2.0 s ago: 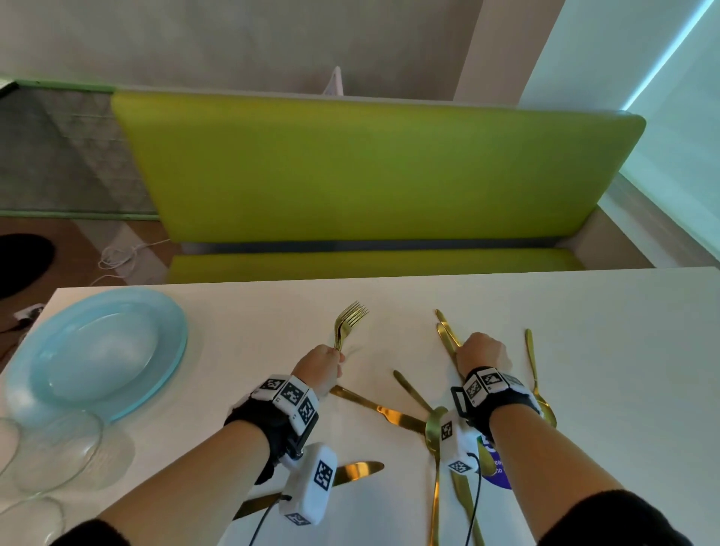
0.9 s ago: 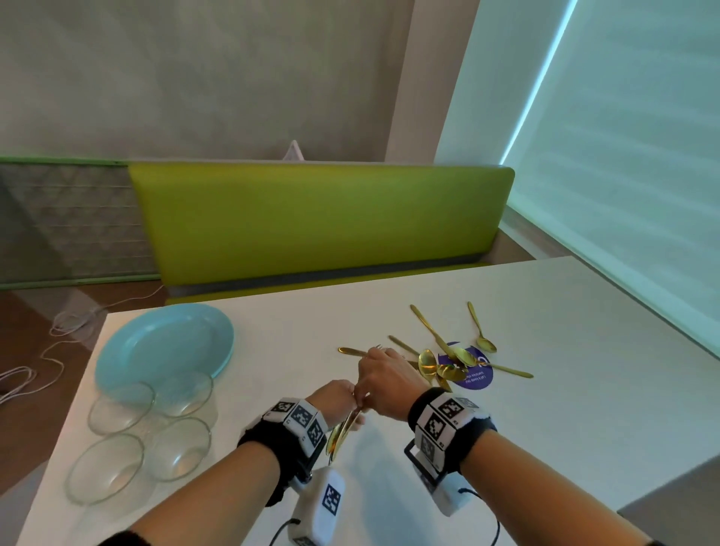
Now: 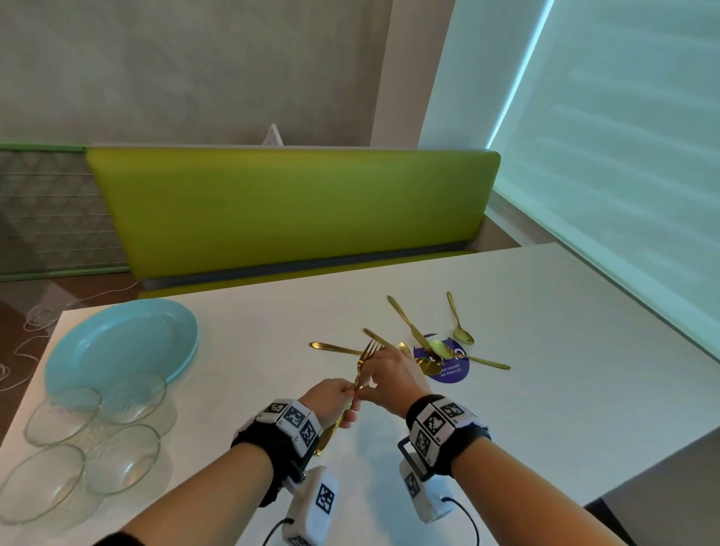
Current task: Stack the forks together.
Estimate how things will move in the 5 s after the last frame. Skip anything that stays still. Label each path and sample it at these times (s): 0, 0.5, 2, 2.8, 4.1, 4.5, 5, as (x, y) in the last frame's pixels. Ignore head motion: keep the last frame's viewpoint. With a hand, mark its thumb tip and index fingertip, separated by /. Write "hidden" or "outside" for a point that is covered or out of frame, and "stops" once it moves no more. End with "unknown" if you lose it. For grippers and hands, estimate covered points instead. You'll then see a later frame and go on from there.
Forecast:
bunch of gold forks: (351, 392) (350, 388) (357, 357) (344, 349) (343, 351) (348, 370) (376, 337)
gold spoon: (405, 378) (408, 386) (362, 354) (347, 342) hidden hidden hidden
gold spoon: (395, 349) (395, 349) (395, 349) (387, 342) (363, 364) (356, 367) (381, 335)
left hand: (351, 391)/(363, 400) (349, 387)/(358, 393) (362, 353)/(368, 357) (342, 345)/(351, 347) (345, 351)/(351, 354) (353, 360)/(363, 366) (376, 340)/(385, 341)
right hand: (351, 388)/(358, 379) (402, 394)/(409, 393) (361, 360)/(364, 364) (388, 333)/(389, 338) (362, 341)/(361, 345) (355, 352)/(348, 356) (377, 345)/(376, 338)

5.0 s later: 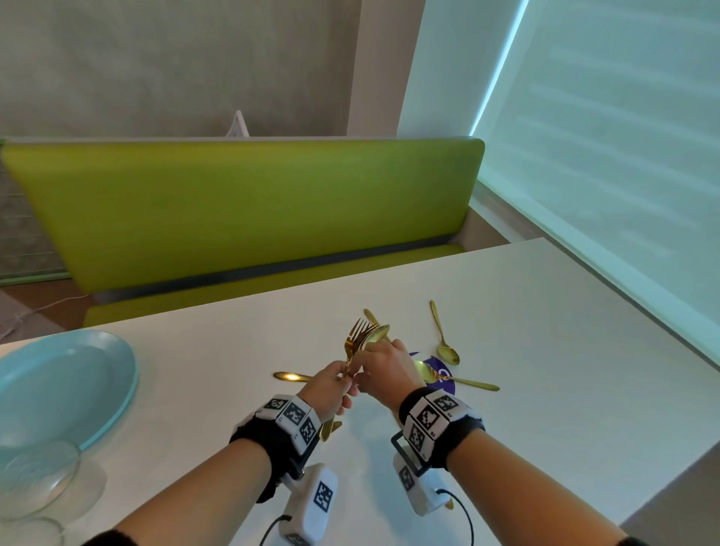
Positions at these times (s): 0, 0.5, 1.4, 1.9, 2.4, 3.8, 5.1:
bunch of gold forks: (347, 371) (364, 361) (363, 361) (375, 358) (386, 356) (346, 357) outside
gold spoon: (458, 381) (455, 378) (436, 377) (392, 359) (388, 354) hidden hidden
gold spoon: (441, 333) (441, 333) (441, 333) (441, 333) (441, 333) (421, 334) hidden
left hand: (347, 375)/(358, 374) (360, 368)/(368, 367) (360, 367)/(367, 366) (380, 362)/(385, 358) (387, 361)/(392, 357) (342, 362)/(346, 356) outside
right hand: (347, 383)/(346, 374) (444, 371)/(440, 367) (440, 367)/(439, 375) (393, 353)/(392, 357) (390, 346)/(392, 351) (428, 325)/(425, 326) outside

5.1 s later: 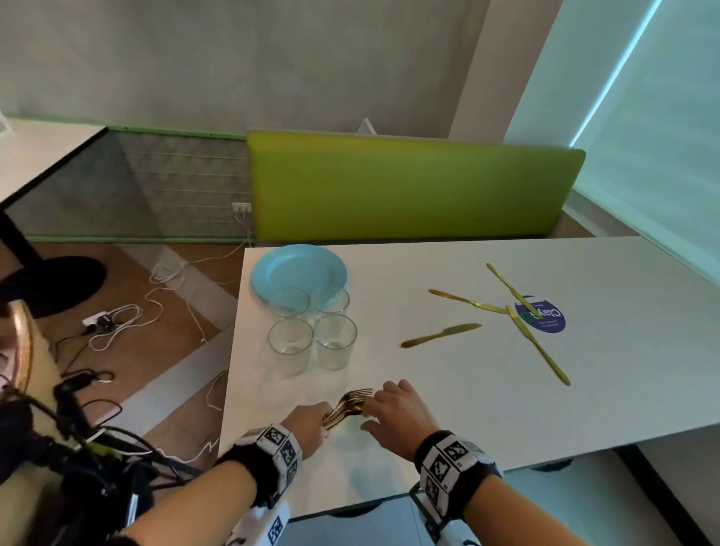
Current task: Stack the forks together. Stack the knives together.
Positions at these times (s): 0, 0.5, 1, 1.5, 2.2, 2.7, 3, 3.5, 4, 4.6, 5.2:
bunch of gold forks: (331, 419) (310, 422) (302, 415) (305, 417) (262, 417) hidden hidden hidden hidden hidden hidden
gold knife: (441, 334) (441, 334) (441, 334) (441, 334) (441, 334) (441, 334) (441, 334) (441, 334) (421, 351) (438, 336) (461, 309)
gold knife: (538, 344) (538, 344) (538, 344) (538, 344) (538, 344) (538, 344) (536, 343) (533, 342) (522, 324) (503, 330) (468, 297)
left hand: (323, 425)/(330, 420) (286, 427)/(304, 409) (296, 419)/(305, 401) (290, 409)/(291, 409) (369, 365)/(378, 362) (465, 308)/(465, 308) (473, 293)/(473, 295) (465, 292)/(464, 296) (425, 335)/(422, 333) (444, 327)/(442, 331) (463, 302)/(476, 300)
right hand: (367, 479)/(374, 452) (383, 425)/(380, 411) (388, 420)/(386, 409) (401, 420)/(400, 413) (431, 379)/(428, 375) (526, 346)/(523, 344) (536, 345)/(540, 347) (540, 337)/(541, 335) (522, 322)/(526, 333) (504, 330)/(503, 335) (471, 299)/(470, 300)

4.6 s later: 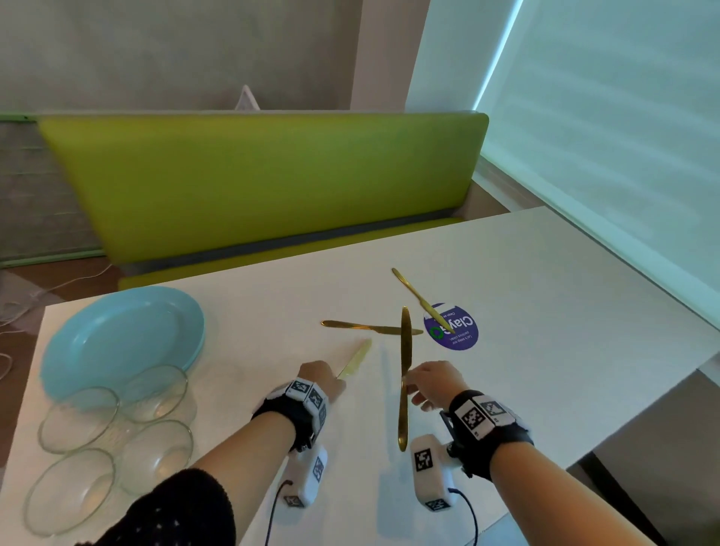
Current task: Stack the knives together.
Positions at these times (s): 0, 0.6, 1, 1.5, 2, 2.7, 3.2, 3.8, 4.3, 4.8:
gold knife: (339, 378) (361, 340) (350, 336) (301, 326) (305, 327) (314, 335) (328, 329) (344, 317) (321, 316) (323, 321)
gold knife: (405, 378) (359, 340) (350, 333) (303, 322) (307, 324) (315, 333) (330, 327) (346, 314) (324, 312) (325, 318)
gold knife: (372, 328) (372, 328) (372, 328) (374, 325) (367, 343) (364, 358) (344, 322) (348, 313) (326, 311) (327, 317)
gold knife: (422, 299) (422, 299) (422, 299) (422, 299) (422, 299) (422, 299) (422, 299) (422, 299) (413, 287) (406, 298)
left hand: (335, 382)/(330, 394) (353, 349)/(368, 346) (348, 339)/(359, 337) (297, 326)/(309, 328) (303, 325)/(315, 329) (313, 341)/(324, 340) (329, 325)/(331, 331) (346, 319)/(352, 320) (321, 324)/(327, 316) (322, 331)/(329, 324)
right hand: (406, 378)/(405, 386) (364, 341)/(361, 347) (350, 333)/(351, 338) (363, 329)/(362, 327) (364, 346)/(365, 352) (377, 358)/(377, 363) (343, 327)/(345, 334) (355, 315)/(357, 323) (414, 292)/(416, 298) (404, 302)/(411, 307)

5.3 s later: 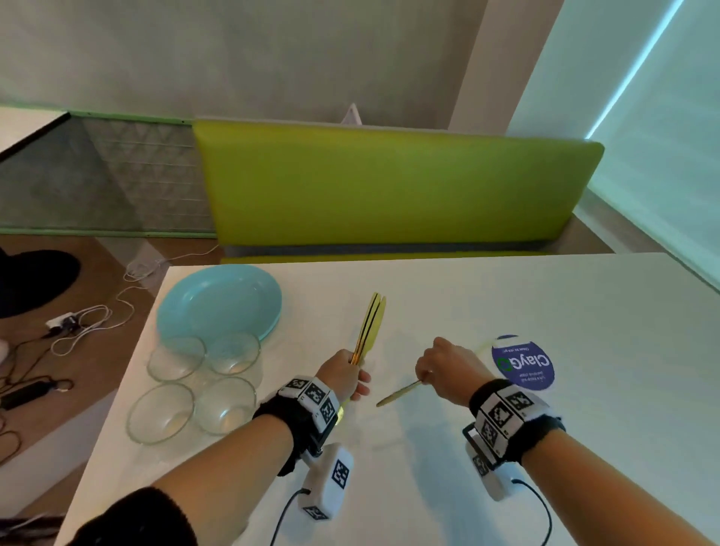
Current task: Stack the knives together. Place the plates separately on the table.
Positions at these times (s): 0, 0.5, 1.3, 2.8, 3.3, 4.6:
gold knife: (358, 358) (290, 535) outside outside outside outside
gold knife: (358, 358) (290, 535) outside outside outside outside
gold knife: (360, 358) (290, 535) outside outside outside outside
gold knife: (433, 376) outside outside outside outside outside
stack of blue plates: (219, 308) (219, 308) (219, 308) (219, 308) (219, 308) (221, 277)
blue plate: (219, 306) (219, 306) (219, 306) (219, 306) (219, 306) (220, 275)
left hand: (357, 361)/(363, 364) outside outside outside (127, 336)/(135, 310) (164, 284)/(161, 261)
right hand: (426, 372)/(417, 377) outside outside outside (279, 441)/(270, 454) (266, 292)/(282, 276)

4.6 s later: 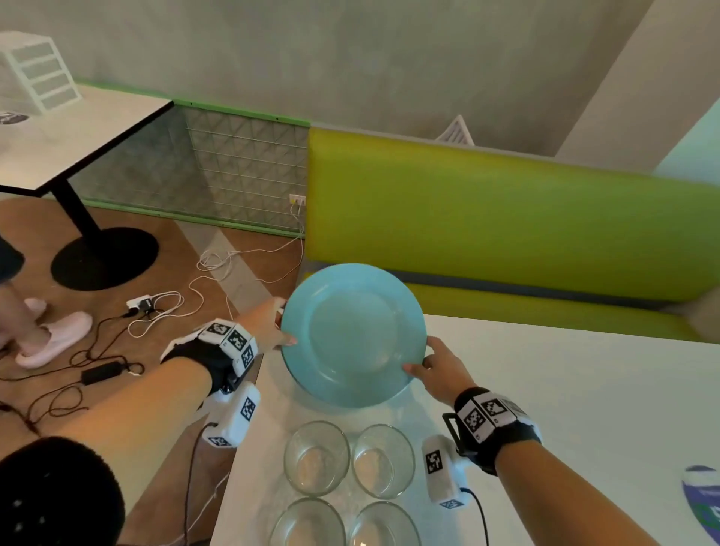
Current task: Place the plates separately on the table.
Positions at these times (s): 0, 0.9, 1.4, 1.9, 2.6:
stack of blue plates: (353, 337) outside outside outside outside
blue plate: (353, 334) outside outside outside outside
blue plate: hidden hidden hidden outside (505, 544)
left hand: (295, 340)/(288, 306) outside outside outside/(457, 537) (428, 514)/(386, 490)
right hand: (404, 364)/(417, 341) outside outside outside outside

